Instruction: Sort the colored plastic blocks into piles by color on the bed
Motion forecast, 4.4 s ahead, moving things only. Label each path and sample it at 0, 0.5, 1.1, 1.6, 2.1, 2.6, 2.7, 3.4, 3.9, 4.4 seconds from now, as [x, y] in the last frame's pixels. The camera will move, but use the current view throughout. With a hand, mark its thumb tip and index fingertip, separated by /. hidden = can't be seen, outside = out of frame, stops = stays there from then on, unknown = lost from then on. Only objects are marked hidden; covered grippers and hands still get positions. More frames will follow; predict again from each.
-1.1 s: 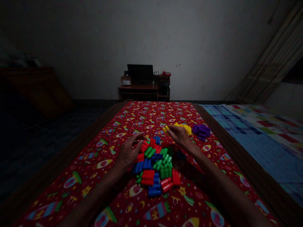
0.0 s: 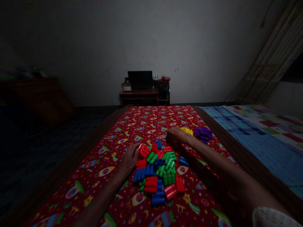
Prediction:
pile of yellow blocks: [187, 131] [187, 131] [181, 135] [178, 133] [178, 133] [182, 135] stops
short blue block: [184, 161] [184, 161] [184, 161] [184, 161] [184, 161] [183, 164] [182, 165] [180, 169] [184, 174] [184, 174]
green block: hidden hidden hidden hidden hidden hidden hidden [171, 156] [173, 157] [204, 147]
left hand: [138, 149]/[141, 146] [139, 149]/[141, 141] [138, 152]/[142, 145] [139, 151]/[143, 146] [138, 151]/[142, 146] [153, 154]/[155, 146] [154, 156]/[155, 148] [161, 183]/[164, 169] [162, 168]/[165, 160] [165, 166]/[162, 159]
right hand: [170, 137]/[169, 137] [178, 155]/[173, 151] [182, 138]/[180, 130] [183, 135]/[180, 129] [181, 133]/[179, 128] [168, 173]/[166, 156] [166, 170]/[164, 155] [185, 168]/[179, 167] [177, 170]/[174, 158] [202, 151]/[200, 146]

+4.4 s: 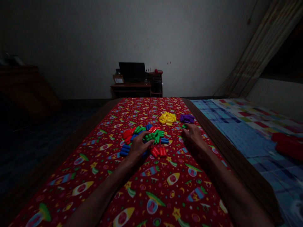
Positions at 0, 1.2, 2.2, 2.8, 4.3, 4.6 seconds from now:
green block: [185, 127] [202, 132] hidden hidden hidden hidden
green block: hidden hidden [158, 142] [161, 140] [190, 134] [190, 134]
left hand: [153, 140]/[151, 136] [157, 148]/[159, 144] [155, 145]/[158, 138] [155, 141]/[158, 136] [154, 147]/[159, 146] [154, 147]/[159, 146]
right hand: [183, 131]/[182, 127] [170, 132]/[168, 130] [192, 124]/[190, 125] [167, 138]/[165, 139] [181, 120]/[180, 114] unknown

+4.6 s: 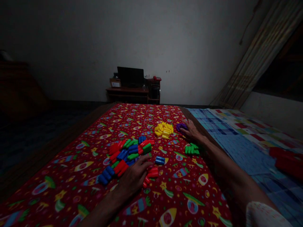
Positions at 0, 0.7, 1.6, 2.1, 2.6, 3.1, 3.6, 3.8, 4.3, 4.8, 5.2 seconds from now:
green block: [147, 148] [147, 148] [157, 147] [194, 145] hidden hidden hidden hidden hidden hidden hidden
green block: hidden hidden hidden hidden hidden hidden [140, 163] [140, 163] [140, 163] [140, 163] [154, 157]
green block: hidden hidden hidden hidden hidden [133, 144] [135, 145] [138, 149] [171, 145] [195, 151] [196, 155]
green block: hidden hidden hidden hidden hidden hidden hidden hidden hidden [138, 144] [158, 150]
left hand: [146, 168]/[153, 166] [146, 168]/[154, 167] [134, 157]/[135, 156] [147, 158]/[148, 158] [140, 155]/[144, 152] [131, 145]/[132, 139] [135, 147]/[140, 139] [137, 150]/[141, 143] [145, 148]/[147, 143] [136, 146]/[138, 141] [156, 154]/[157, 146]

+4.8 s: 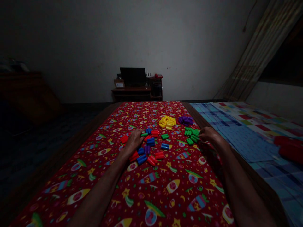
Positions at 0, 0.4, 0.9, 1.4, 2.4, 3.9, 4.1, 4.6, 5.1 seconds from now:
green block: [165, 137] [166, 137] [167, 136] [187, 133] hidden hidden hidden hidden hidden
green block: [144, 134] [162, 137] [199, 132] hidden hidden hidden hidden hidden hidden
green block: hidden [127, 151] [127, 151] [127, 151] hidden [181, 128] [188, 129] hidden hidden
left hand: [143, 136]/[145, 132] [161, 140]/[162, 135] [165, 138]/[167, 136] [187, 133]/[187, 131] [124, 149]/[125, 144] [133, 152]/[136, 149] [134, 161]/[136, 149] [139, 157]/[137, 141] [136, 132]/[140, 133]
right hand: [198, 136]/[200, 138] [166, 140]/[163, 137] [202, 131]/[203, 133] [199, 127]/[200, 131] [156, 154]/[154, 157] [184, 129]/[185, 134] [194, 129]/[196, 133] [159, 141]/[158, 134] [144, 136]/[142, 131]

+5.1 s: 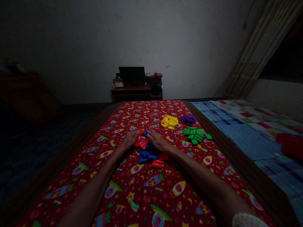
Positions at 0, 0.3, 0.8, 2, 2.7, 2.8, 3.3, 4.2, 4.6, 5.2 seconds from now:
blue block: hidden [148, 133] [148, 133] [148, 133] [148, 132] [154, 130] [170, 136] [170, 136] hidden hidden
blue block: hidden hidden [157, 147] [170, 136] hidden hidden hidden [172, 143] hidden hidden
blue block: hidden hidden hidden hidden hidden hidden [133, 150] [142, 147] [168, 137] hidden
blue block: hidden hidden hidden hidden hidden hidden hidden hidden [128, 153] [146, 146]
left hand: [139, 133]/[142, 133] [136, 135]/[138, 133] [134, 140]/[136, 134] [142, 148]/[144, 148] [122, 143]/[126, 139] [124, 143]/[126, 139] [133, 145]/[130, 137] [140, 151]/[139, 142] [130, 153]/[129, 149] [140, 152]/[140, 150]
right hand: [147, 136]/[145, 132] [197, 127]/[194, 123] [204, 140]/[202, 136] [172, 136]/[172, 137] [149, 134]/[147, 132] [155, 131]/[152, 129] [172, 133]/[171, 134] [148, 150]/[144, 143] [168, 134]/[169, 134] [152, 147]/[151, 148]

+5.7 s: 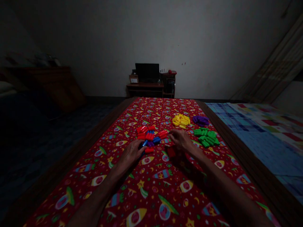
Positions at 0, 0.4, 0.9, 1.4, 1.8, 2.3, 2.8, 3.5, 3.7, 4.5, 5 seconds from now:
purple block: [150, 144] [163, 133] [178, 120] [203, 121] hidden hidden hidden hidden hidden hidden hidden
blue block: [170, 137] [179, 135] hidden hidden hidden hidden hidden hidden hidden hidden hidden
blue block: [157, 140] [157, 140] [157, 140] [157, 140] [157, 140] [157, 140] [166, 137] [178, 133] hidden hidden hidden
blue block: [144, 144] [143, 143] [144, 142] [143, 142] [144, 142] [145, 142] [145, 142] [146, 142] [149, 143] [175, 133] hidden
blue block: [140, 154] [140, 154] [140, 154] [140, 154] [140, 154] [140, 154] [140, 154] [140, 154] [142, 153] [150, 147] [154, 143]
right hand: [170, 136]/[168, 136] [151, 146]/[149, 145] [179, 120]/[177, 115] [206, 118]/[206, 116] [212, 119]/[209, 118] [183, 130]/[179, 130] unknown

